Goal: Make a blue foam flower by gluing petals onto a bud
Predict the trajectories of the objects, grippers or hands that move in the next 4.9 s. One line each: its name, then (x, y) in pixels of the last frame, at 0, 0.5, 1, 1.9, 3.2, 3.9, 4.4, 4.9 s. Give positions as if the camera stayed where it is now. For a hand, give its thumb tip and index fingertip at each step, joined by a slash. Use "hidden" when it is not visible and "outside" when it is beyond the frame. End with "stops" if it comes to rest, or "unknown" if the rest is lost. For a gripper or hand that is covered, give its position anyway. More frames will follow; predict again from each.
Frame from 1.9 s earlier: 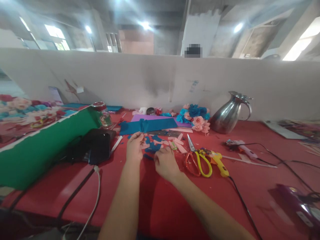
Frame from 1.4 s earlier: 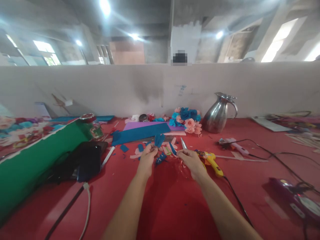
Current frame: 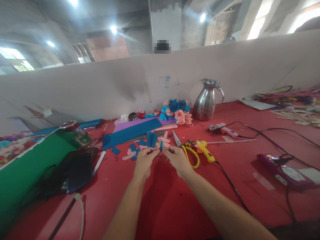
blue foam flower bud on a stem: (151, 140) (140, 140) (142, 140) (132, 141) (136, 142) (146, 144) (156, 146) (163, 152)
blue foam petal: (162, 145) (158, 146) (159, 146) (164, 150) (165, 153) (161, 153) (162, 159) (165, 165)
left hand: (161, 151)/(159, 152) (151, 148)/(144, 155) (151, 150)/(149, 152) (147, 148)/(144, 144) (148, 147)/(146, 148) (159, 153)/(158, 150) (166, 156)/(164, 154) (168, 161)/(165, 160)
right hand: (163, 150)/(163, 154) (164, 148)/(163, 152) (162, 148)/(164, 145) (161, 149)/(162, 153) (162, 148)/(162, 151) (163, 153)/(164, 146) (165, 157)/(162, 145) (202, 152)/(205, 149)

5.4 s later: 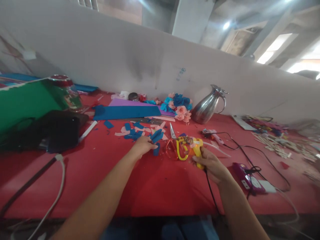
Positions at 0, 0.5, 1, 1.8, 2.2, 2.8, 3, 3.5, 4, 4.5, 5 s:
blue foam flower bud on a stem: (157, 137) (158, 138) (158, 138) (159, 137) (158, 137) (158, 137) (158, 137) (152, 129) (154, 129) (159, 123) (167, 128)
blue foam petal: (157, 150) (156, 151) (157, 150) (156, 151) (156, 150) (156, 151) (156, 151) (156, 142) (158, 143) (172, 132) (171, 131)
yellow hot glue gun: (197, 148) (178, 155) (177, 156) (180, 156) (176, 154) (178, 155) (178, 155) (197, 142) (197, 145) stops
left hand: (159, 147)/(154, 147) (158, 149)/(155, 149) (158, 149)/(155, 150) (157, 149)/(155, 150) (157, 149)/(155, 150) (157, 149)/(155, 150) (157, 149)/(155, 150) (157, 139)/(153, 141) (157, 140)/(155, 141) (160, 131)/(158, 135) (167, 137)/(164, 140)
right hand: (192, 157)/(193, 152) (176, 162)/(176, 153) (176, 163)/(177, 157) (180, 164)/(180, 157) (175, 162)/(176, 153) (176, 162)/(177, 155) (177, 163)/(178, 156) (196, 143)/(198, 148) (160, 138)/(158, 140) (175, 129)/(173, 131) (173, 128)/(172, 132)

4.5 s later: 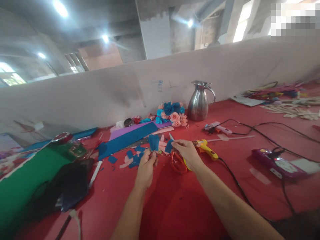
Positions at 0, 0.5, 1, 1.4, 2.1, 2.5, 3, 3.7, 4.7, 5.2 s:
blue foam flower bud on a stem: (154, 143) (162, 145) (162, 145) (161, 145) (163, 145) (165, 146) (165, 146) (166, 147) stops
left hand: (157, 151)/(158, 155) (165, 155)/(164, 158) (163, 155)/(163, 158) (163, 155)/(163, 158) (164, 154)/(165, 158) (167, 156)/(167, 158) (168, 157)/(169, 157) (167, 157)/(168, 156) (166, 157)/(167, 154) (168, 157)/(167, 150)
right hand: (171, 143)/(171, 145) (168, 143)/(169, 146) (168, 143)/(169, 146) (169, 145)/(170, 147) (167, 145)/(169, 147) (167, 148)/(167, 145) (167, 149)/(167, 146) (167, 150)/(167, 146) stops

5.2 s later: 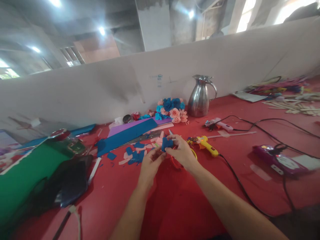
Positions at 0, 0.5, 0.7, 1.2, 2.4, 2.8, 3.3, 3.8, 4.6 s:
blue foam flower bud on a stem: (167, 144) (167, 144) (167, 145) (166, 146) (162, 143) (162, 143) (161, 142) (160, 143) (163, 142)
left hand: (167, 154)/(166, 146) (164, 153)/(166, 149) (164, 153)/(166, 149) (164, 153)/(166, 149) (162, 152)/(163, 146) stops
right hand: (167, 149)/(167, 138) (166, 149)/(167, 139) (167, 148)/(168, 139) (167, 145)/(169, 138) (161, 150)/(162, 148) (162, 149)/(163, 145) (167, 145)/(171, 142) (161, 150)/(163, 150) (163, 149)/(166, 146)

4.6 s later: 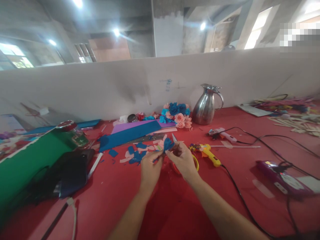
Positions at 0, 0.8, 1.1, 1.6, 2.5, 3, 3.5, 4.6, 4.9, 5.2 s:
blue foam flower bud on a stem: (167, 145) (165, 148) (165, 148) (164, 148) (164, 144) (162, 145) (160, 147) (169, 154) (169, 154) (163, 149)
left hand: (164, 155)/(167, 150) (166, 156)/(166, 151) (166, 156)/(167, 152) (164, 156)/(164, 152) (164, 154)/(162, 151) (165, 153)/(163, 152) (161, 153)/(161, 150) (167, 157)/(168, 157) (166, 157)/(167, 156) (159, 152)/(160, 150)
right hand: (167, 151)/(170, 149) (173, 153)/(171, 151) (172, 154)/(168, 154) (179, 148)/(176, 151) (166, 152)/(165, 153) (166, 154)/(165, 155) (171, 147)/(168, 155) (171, 148)/(170, 154) (174, 144)/(172, 147) (175, 145)/(174, 152)

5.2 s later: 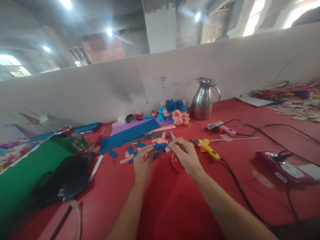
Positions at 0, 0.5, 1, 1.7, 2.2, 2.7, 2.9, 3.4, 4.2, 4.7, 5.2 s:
right hand: (170, 143)/(170, 150) (163, 150)/(161, 149) (165, 149)/(163, 149) (166, 147)/(166, 149) (161, 151)/(163, 153) (163, 150)/(163, 154) (162, 153)/(162, 154) (161, 150)/(161, 154) (157, 157)/(161, 157) (159, 153)/(160, 158) (153, 163)/(155, 167)

